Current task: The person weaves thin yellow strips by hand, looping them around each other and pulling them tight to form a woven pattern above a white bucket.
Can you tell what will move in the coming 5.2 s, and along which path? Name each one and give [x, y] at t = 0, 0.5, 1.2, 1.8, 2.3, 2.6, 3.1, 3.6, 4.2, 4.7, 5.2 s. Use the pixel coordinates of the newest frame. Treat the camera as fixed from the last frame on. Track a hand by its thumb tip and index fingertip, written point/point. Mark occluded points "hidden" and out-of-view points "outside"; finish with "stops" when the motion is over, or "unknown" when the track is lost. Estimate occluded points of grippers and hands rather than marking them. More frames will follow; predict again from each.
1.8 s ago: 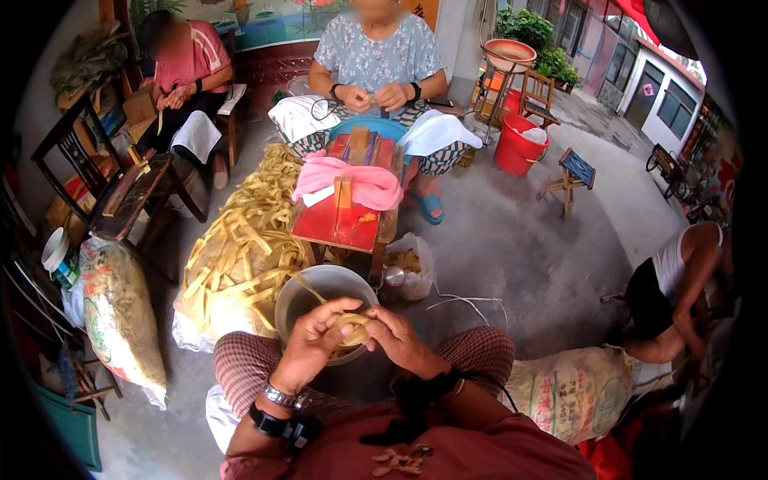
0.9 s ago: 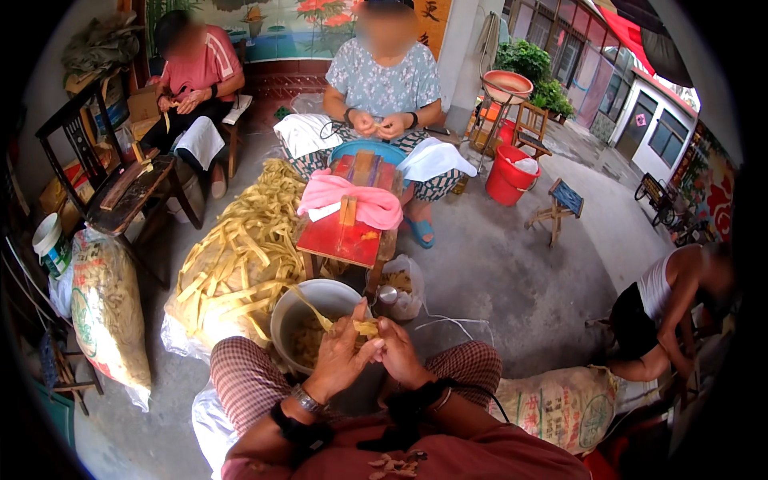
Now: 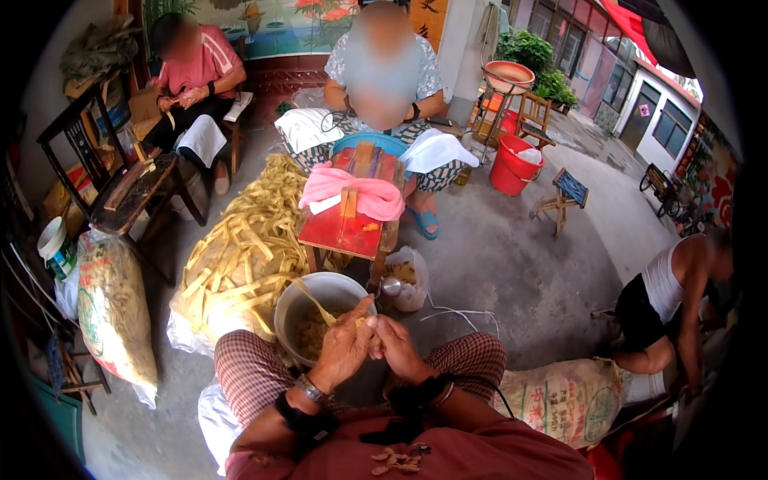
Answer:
long thin yellow strip: [358, 322] [366, 349] [348, 334] [340, 338] [340, 336] [335, 335] [336, 331] [342, 306] [351, 247] [362, 229] [337, 291]
left hand: [374, 321]/[367, 301] [360, 322]/[380, 334] [326, 314]/[336, 319] [341, 325]/[338, 327] [322, 319]/[322, 321] [315, 318]/[317, 321] [309, 311]/[313, 316] [306, 285]/[315, 289] [330, 232]/[332, 239] [322, 214]/[314, 217] [331, 275]/[347, 286]
right hand: [380, 319]/[370, 331] [377, 326]/[376, 317] [369, 343]/[370, 341] [350, 350]/[351, 352] [359, 342]/[358, 351] [361, 344]/[364, 348] [361, 338]/[365, 345] [369, 309]/[377, 317] [368, 250]/[375, 263] [370, 230]/[378, 241] [316, 327]/[317, 328]

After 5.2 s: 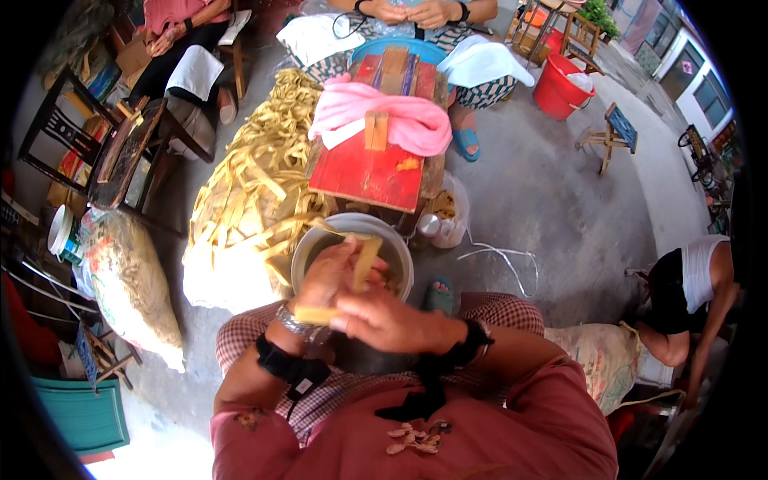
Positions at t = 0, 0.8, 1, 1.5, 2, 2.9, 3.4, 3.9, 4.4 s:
long thin yellow strip: [364, 264] [368, 294] [356, 259] [343, 269] [354, 261] [365, 255] [356, 264] [364, 249] [369, 251]
left hand: [355, 237]/[377, 248] [348, 341]/[363, 325] [344, 300]/[356, 286] [349, 268]/[340, 252] [349, 266]/[350, 233] [357, 242]/[369, 218] [326, 222]/[371, 244] [297, 208]/[338, 226] [361, 231]/[370, 233]
right hand: [337, 326]/[338, 321] [358, 310]/[348, 304] [365, 273]/[360, 286] [362, 279]/[353, 272] [378, 259]/[373, 271] [375, 251]/[357, 229] [379, 263]/[390, 261] [390, 267]/[386, 269] [388, 261]/[380, 267]

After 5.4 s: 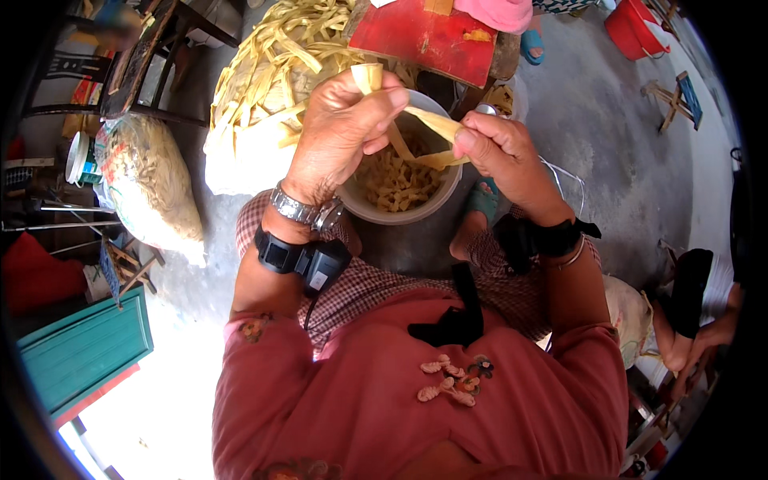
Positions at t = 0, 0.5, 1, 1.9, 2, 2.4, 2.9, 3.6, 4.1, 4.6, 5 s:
long thin yellow strip: [434, 125] outside [395, 111] [388, 213] [397, 231] [454, 229] [441, 226] [461, 227] [469, 175] [424, 155] [423, 149]
left hand: [398, 93]/[400, 85] outside [414, 141]/[402, 143] [380, 224]/[382, 255] [390, 256]/[390, 285] [445, 264]/[449, 286] [439, 253]/[427, 275] [476, 220]/[499, 194] [474, 169]/[489, 119] [312, 109]/[370, 116] [390, 120]/[399, 139]
right hand: [460, 136]/[462, 156] [483, 3]/[488, 12] [420, 126]/[422, 118] [444, 211]/[429, 235] [449, 237]/[434, 262] [490, 230]/[462, 244] [445, 218]/[427, 216] [496, 178]/[463, 171] [484, 132]/[470, 120] [471, 157]/[475, 162] [464, 160]/[461, 163]

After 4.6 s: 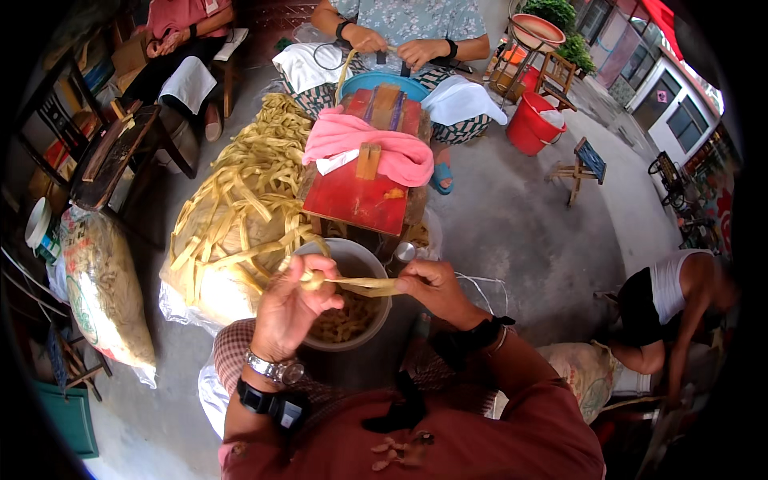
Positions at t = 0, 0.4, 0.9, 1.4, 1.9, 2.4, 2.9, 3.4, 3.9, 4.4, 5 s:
long thin yellow strip: [364, 286] [361, 283] [365, 278] [378, 176] [313, 307] [358, 283] [355, 285] [356, 268] [360, 259] [365, 262] [369, 258]
left hand: [290, 257]/[327, 262] [337, 264]/[343, 277] [329, 258]/[333, 254] [349, 165]/[346, 164] [348, 302]/[354, 281] [354, 278]/[362, 274] [348, 275]/[351, 262] [354, 264]/[368, 239] [357, 260]/[364, 237] [361, 245]/[368, 230] [308, 229]/[344, 244]
right hand: [395, 283]/[399, 286] [391, 287]/[390, 290] [394, 287]/[397, 299] [398, 181]/[408, 192] [342, 309]/[345, 303] [371, 243]/[357, 249] [358, 265]/[355, 278] [375, 252]/[361, 252] [383, 242]/[363, 246] [376, 245]/[365, 241] [400, 249]/[398, 257]

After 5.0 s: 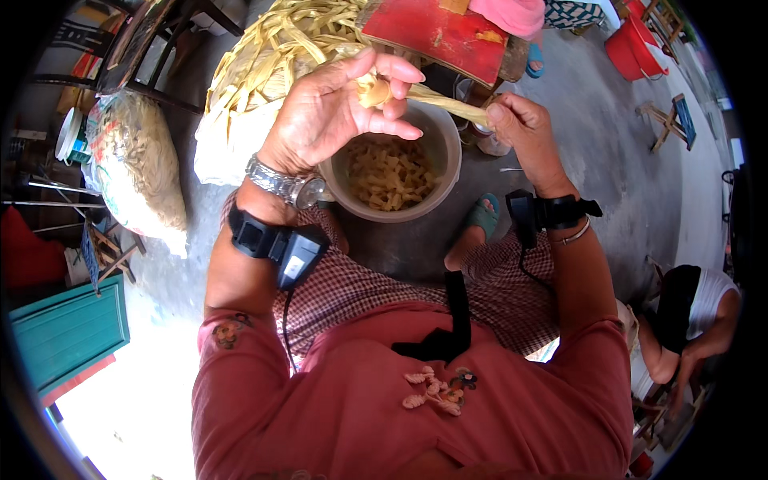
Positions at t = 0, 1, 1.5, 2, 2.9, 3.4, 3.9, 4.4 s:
long thin yellow strip: [449, 106] [426, 76] [462, 21] [394, 146] [456, 151] [430, 132] [440, 107] [442, 121]
left hand: [363, 45]/[416, 76] [378, 38]/[386, 38] outside [398, 116]/[420, 131] [450, 172]/[414, 216] [428, 109]/[412, 103] [460, 113]/[465, 67] [428, 60]/[474, 97]
right hand: [490, 107]/[484, 119] [456, 87]/[458, 115] [485, 26]/[491, 38] [354, 226]/[374, 212] [462, 106]/[451, 106] [448, 98]/[436, 99] [461, 83]/[444, 88] [489, 78]/[463, 87]

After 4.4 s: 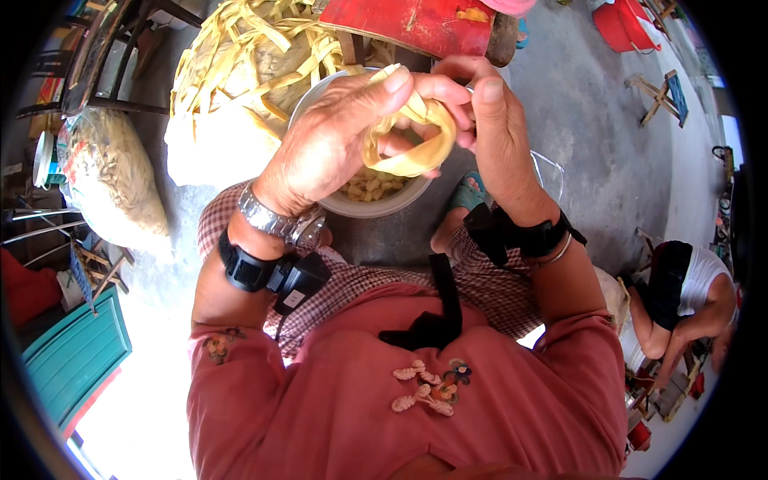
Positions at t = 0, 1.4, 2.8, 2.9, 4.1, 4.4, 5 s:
long thin yellow strip: [420, 130] [414, 95] [341, 225] [340, 223] [429, 127] [422, 137] [392, 101]
left hand: [401, 60]/[460, 98] [389, 60]/[396, 51] [368, 138]/[374, 129] [364, 144]/[374, 136] [438, 164]/[444, 81] [410, 106]/[443, 121] [282, 39]/[374, 49]
right hand: [478, 74]/[445, 82] [436, 108]/[435, 133] [368, 284]/[361, 262] [382, 254]/[368, 229] [458, 102]/[422, 102] [459, 81]/[426, 70] [449, 110]/[442, 112]

